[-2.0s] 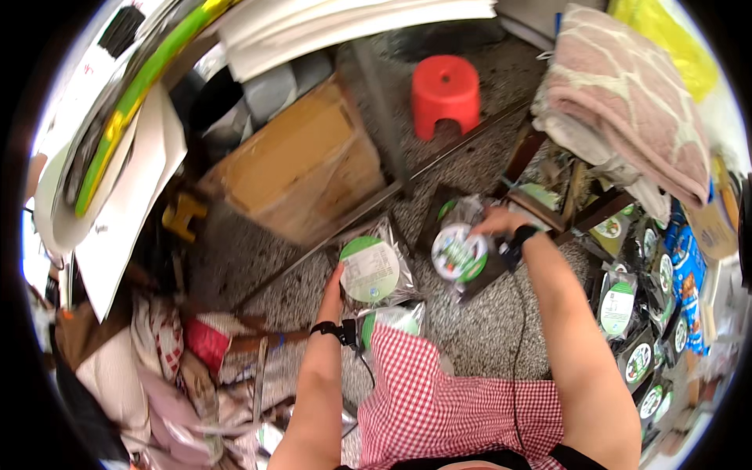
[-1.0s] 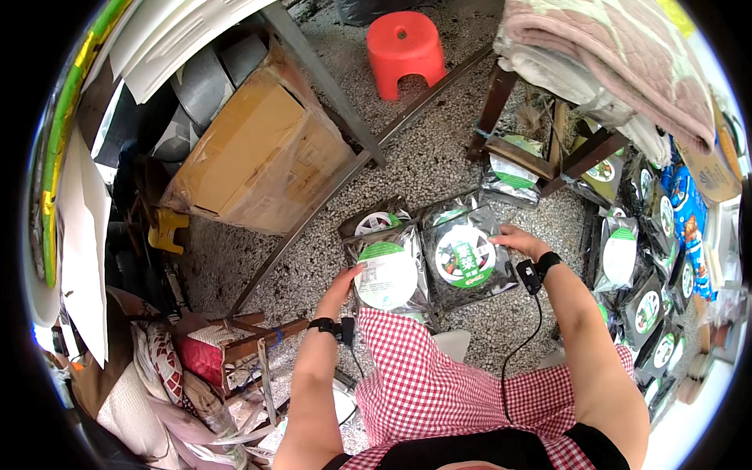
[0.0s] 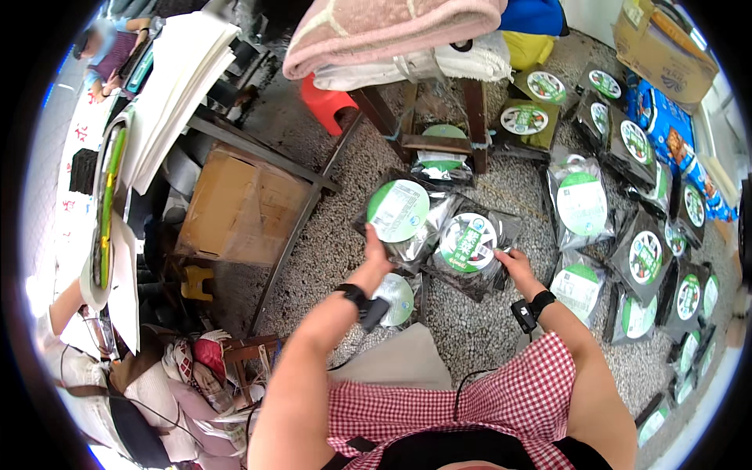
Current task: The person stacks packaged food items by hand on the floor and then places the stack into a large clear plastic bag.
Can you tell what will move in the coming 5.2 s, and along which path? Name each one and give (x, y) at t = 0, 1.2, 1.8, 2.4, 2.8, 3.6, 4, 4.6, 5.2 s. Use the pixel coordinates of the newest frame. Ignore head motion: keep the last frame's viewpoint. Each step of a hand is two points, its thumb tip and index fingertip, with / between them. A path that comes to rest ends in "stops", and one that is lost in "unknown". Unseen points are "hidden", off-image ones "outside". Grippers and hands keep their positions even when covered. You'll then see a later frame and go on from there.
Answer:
dark seaweed packet with round label: (399, 211) (550, 246) (535, 276) (569, 285) (559, 294) (530, 248) (593, 238) hidden hidden
dark seaweed packet with round label: (469, 244) (561, 352) (563, 362) (563, 362) (563, 353) (473, 259) hidden hidden hidden
dark seaweed packet with round label: (425, 233) (563, 285) (541, 313) (559, 319) (560, 321) (514, 254) (630, 222) hidden hidden
dark seaweed packet with round label: (484, 216) (550, 321) (557, 343) (557, 343) (559, 340) (490, 259) (614, 181) hidden hidden
dark seaweed packet with round label: (579, 202) (579, 202) (575, 230) (569, 255) (562, 267) (557, 250) (642, 271) hidden hidden
left hand: (367, 222)/(391, 224) (511, 300)/(514, 271) (485, 313)/(504, 296) (542, 269)/(542, 244) (499, 344)/(514, 364) (449, 254)/(454, 259) (431, 182)/(453, 207) unknown
right hand: (498, 251)/(500, 252) (575, 342)/(573, 329) (574, 222)/(579, 200) (595, 239)/(582, 231) (554, 247)/(552, 244) (564, 240)/(565, 223) (659, 255)/(641, 232) unknown

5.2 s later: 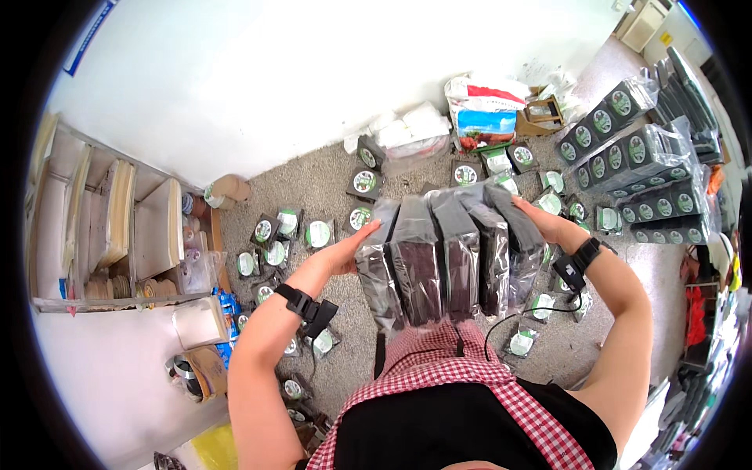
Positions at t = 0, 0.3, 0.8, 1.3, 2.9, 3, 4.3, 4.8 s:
dark seaweed packet with round label: (490, 255) (496, 255) (497, 248) (482, 227) hidden hidden hidden hidden
dark seaweed packet with round label: (378, 270) (396, 254) (401, 255) (404, 238) hidden hidden hidden hidden
dark seaweed packet with round label: (456, 258) (466, 250) (470, 247) (458, 226) hidden hidden hidden hidden
dark seaweed packet with round label: (416, 263) (430, 255) (439, 253) (434, 233) hidden hidden hidden hidden
dark seaweed packet with round label: (522, 244) (517, 251) (518, 245) (500, 222) hidden hidden hidden hidden
dark seaweed packet with round label: hidden hidden hidden hidden hidden hidden (295, 304) (310, 295)
large clear plastic bag: (452, 223) (450, 236) (455, 233) (446, 232) (357, 317) (357, 317) hidden hidden
left hand: (377, 220)/(391, 237) (398, 212)/(406, 245) (412, 212)/(418, 238) (431, 230)/(402, 223) (386, 430)/(398, 429) (387, 428)/(400, 427) (329, 343)/(337, 342) (326, 350)/(328, 355)
right hand: (515, 196)/(496, 210) (488, 196)/(496, 208) (491, 189)/(484, 210) (477, 230)/(500, 194) (297, 335)/(284, 339) (296, 332)/(283, 336) (304, 299)/(309, 292) (320, 286)/(314, 279)

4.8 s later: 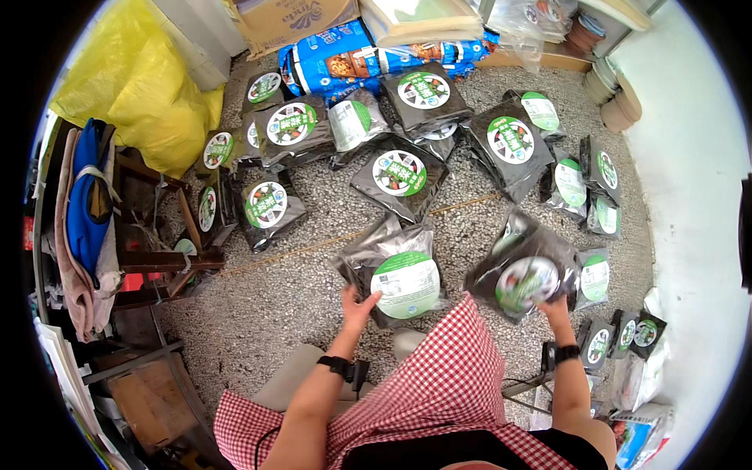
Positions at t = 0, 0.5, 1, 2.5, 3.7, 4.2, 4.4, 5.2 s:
dark seaweed packet with round label: (404, 284) (385, 159) (431, 249) (422, 261) (415, 221) hidden hidden hidden
dark seaweed packet with round label: (378, 244) (424, 196) (446, 285) (437, 288) (388, 246) hidden hidden hidden
dark seaweed packet with round label: (525, 282) (417, 338) (413, 345) (414, 342) (331, 263) hidden hidden hidden
dark seaweed packet with round label: (512, 235) (438, 296) (429, 319) (424, 317) (360, 255) hidden hidden hidden
dark seaweed packet with round label: (398, 175) (409, 165) (420, 155) (427, 230) (449, 240) (621, 401) hidden hidden
left hand: (380, 293)/(365, 287) (395, 241)/(377, 224) (395, 300)/(406, 275) (395, 333)/(415, 338) (320, 237)/(340, 245) outside/(395, 110) unknown
right hand: (535, 300)/(541, 278) (477, 318)/(475, 300) (451, 175)/(452, 133) (447, 242)/(423, 234) (454, 242)/(461, 218) unknown

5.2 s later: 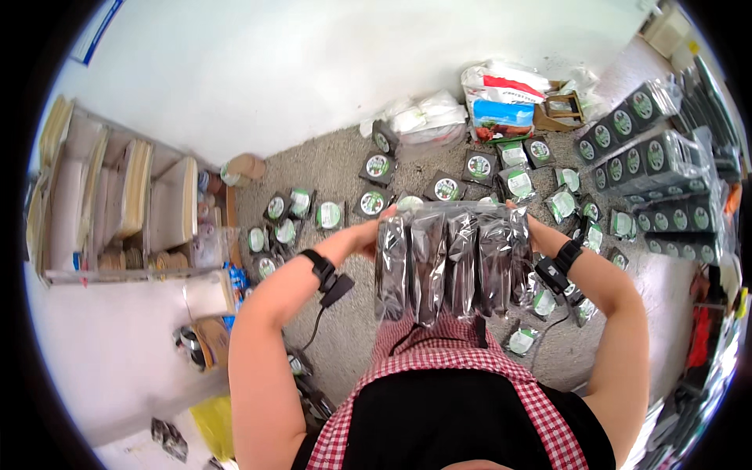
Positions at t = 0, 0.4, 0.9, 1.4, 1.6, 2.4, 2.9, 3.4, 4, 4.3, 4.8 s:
dark seaweed packet with round label: (493, 263) (503, 248) (481, 235) hidden hidden hidden hidden hidden hidden hidden hidden
dark seaweed packet with round label: (461, 266) (473, 252) (460, 238) hidden hidden hidden hidden hidden hidden hidden hidden
dark seaweed packet with round label: (392, 266) (410, 263) (416, 252) hidden hidden hidden hidden hidden hidden hidden hidden
dark seaweed packet with round label: (428, 266) (444, 258) (439, 244) hidden hidden hidden hidden hidden hidden hidden hidden
dark seaweed packet with round label: (519, 258) (529, 242) (504, 228) hidden hidden hidden hidden hidden hidden hidden hidden
dark seaweed packet with round label: (292, 390) (292, 390) (292, 390) (292, 390) (292, 390) (292, 390) (290, 389) (299, 365) (308, 365) (304, 366) (264, 384)
dark seaweed packet with round label: (293, 365) (293, 365) (293, 365) (293, 365) (293, 365) (293, 365) (293, 365) (307, 363) (315, 358) (312, 359) (268, 375)
dark seaweed packet with round label: (263, 349) (263, 349) (263, 349) (263, 349) (263, 349) (263, 349) (279, 343) (273, 325) (283, 337) (283, 336) (292, 352)
dark seaweed packet with round label: (260, 330) (260, 330) (260, 330) (260, 330) (260, 330) (260, 330) (260, 330) (260, 330) (287, 351) (289, 349) (283, 353)
large clear plastic bag: (454, 235) (465, 233) (453, 235) (429, 277) (330, 334) stops
left hand: (390, 202)/(405, 236) (407, 209)/(418, 238) (441, 253)/(433, 211) (401, 282)/(396, 254) (301, 335)/(295, 321) (297, 387)/(307, 382) (291, 387)/(300, 391) (298, 375)/(307, 380) (306, 375)/(315, 371) (303, 377)/(311, 373) (274, 381)/(270, 388)
right hand: (503, 198)/(489, 219) (533, 183)/(512, 194) (478, 246)/(486, 205) (484, 214)/(478, 201) (335, 249)/(322, 237) (259, 347)/(251, 352) (269, 332)/(267, 330) (269, 312)/(271, 305) (283, 327)/(284, 320) (285, 324)/(286, 316) (294, 324)/(291, 325)

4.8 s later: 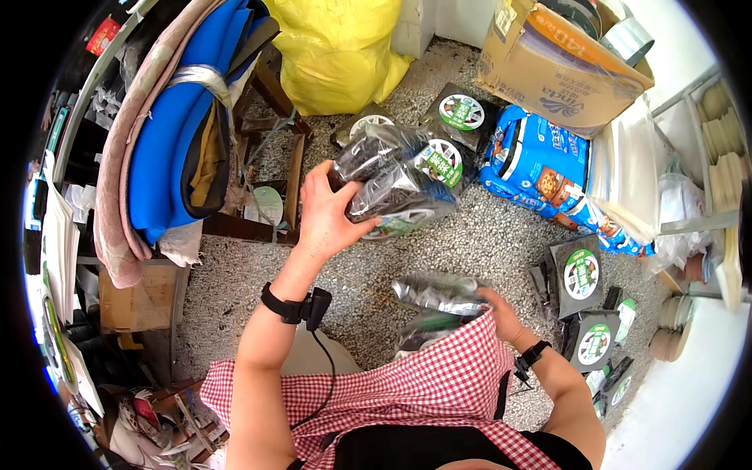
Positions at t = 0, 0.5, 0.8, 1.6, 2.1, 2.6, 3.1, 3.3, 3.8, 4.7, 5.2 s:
dark seaweed packet with round label: (376, 153) (433, 257) (449, 258) (447, 258) (446, 260) (453, 232) (452, 250) (468, 272) hidden hidden hidden
dark seaweed packet with round label: (399, 194) (447, 288) (462, 286) (456, 291) (438, 294) (422, 257) (421, 249) (426, 258) hidden hidden hidden
dark seaweed packet with round label: (429, 335) (427, 338) (427, 338) (427, 338) (427, 338) (382, 294) (364, 243) (345, 230) hidden hidden hidden
dark seaweed packet with round label: (438, 293) (435, 316) (435, 316) (435, 316) (435, 316) (399, 276) (391, 245) (388, 243) hidden hidden hidden
dark seaweed packet with round label: (439, 163) (439, 163) (448, 140) (434, 176) (451, 224) (476, 206) (480, 239) (521, 268) hidden hidden hidden
left hand: (369, 217)/(353, 188) (441, 302)/(440, 277) (447, 305)/(450, 277) (450, 304)/(468, 269) (384, 269)/(374, 263) (392, 291)/(384, 286) (370, 253)/(372, 249) (348, 232)/(368, 242) unknown
right hand: (478, 324)/(480, 312) (442, 202)/(448, 159) (434, 173)/(432, 138) (467, 205)/(465, 180) (434, 206)/(436, 218) (500, 201)/(488, 197) (476, 251)/(493, 233) (519, 279)/(527, 258) unknown

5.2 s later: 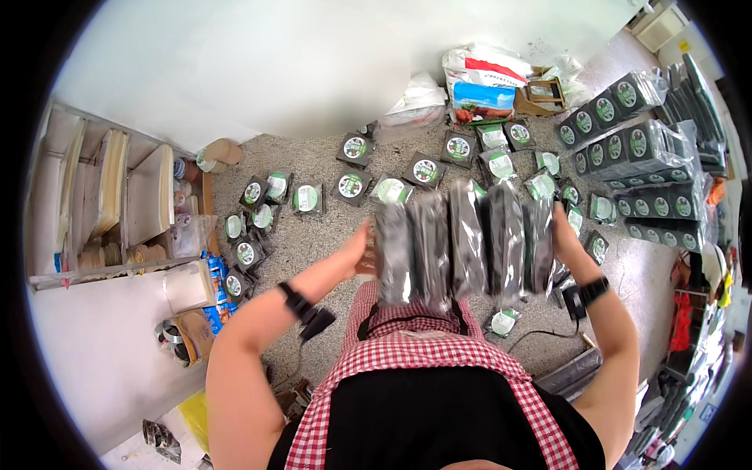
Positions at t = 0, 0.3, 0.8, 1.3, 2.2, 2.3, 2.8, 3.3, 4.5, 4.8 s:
dark seaweed packet with round label: (539, 244) (529, 233) hidden hidden hidden hidden hidden hidden hidden hidden
dark seaweed packet with round label: (253, 375) (253, 375) (253, 375) (253, 375) (253, 375) (253, 375) (253, 375) (255, 374) (224, 288) (237, 299)
dark seaweed packet with round label: (216, 355) (216, 355) (216, 355) (216, 355) (216, 355) (216, 355) (216, 355) (216, 355) (231, 365) (253, 344)
dark seaweed packet with round label: (290, 403) (290, 403) (290, 403) (290, 403) (290, 403) (290, 403) (308, 397) (317, 376) (265, 342) (264, 329)
left hand: (375, 220)/(386, 226) (438, 285)/(454, 246) (443, 268)/(454, 238) (281, 351)/(275, 341) (324, 384)/(330, 384) (331, 381)/(335, 382) (336, 376)/(341, 374) (333, 372)/(335, 366) (241, 371)/(246, 369) (260, 356)/(264, 359)
right hand: (543, 211)/(527, 215) (482, 286)/(477, 239) (483, 242)/(473, 230) (261, 286)/(251, 281) (244, 348)/(239, 348) (248, 348)/(244, 349) (255, 340)/(252, 341) (260, 361)/(256, 357) (233, 274)/(236, 262) (244, 281)/(245, 272)

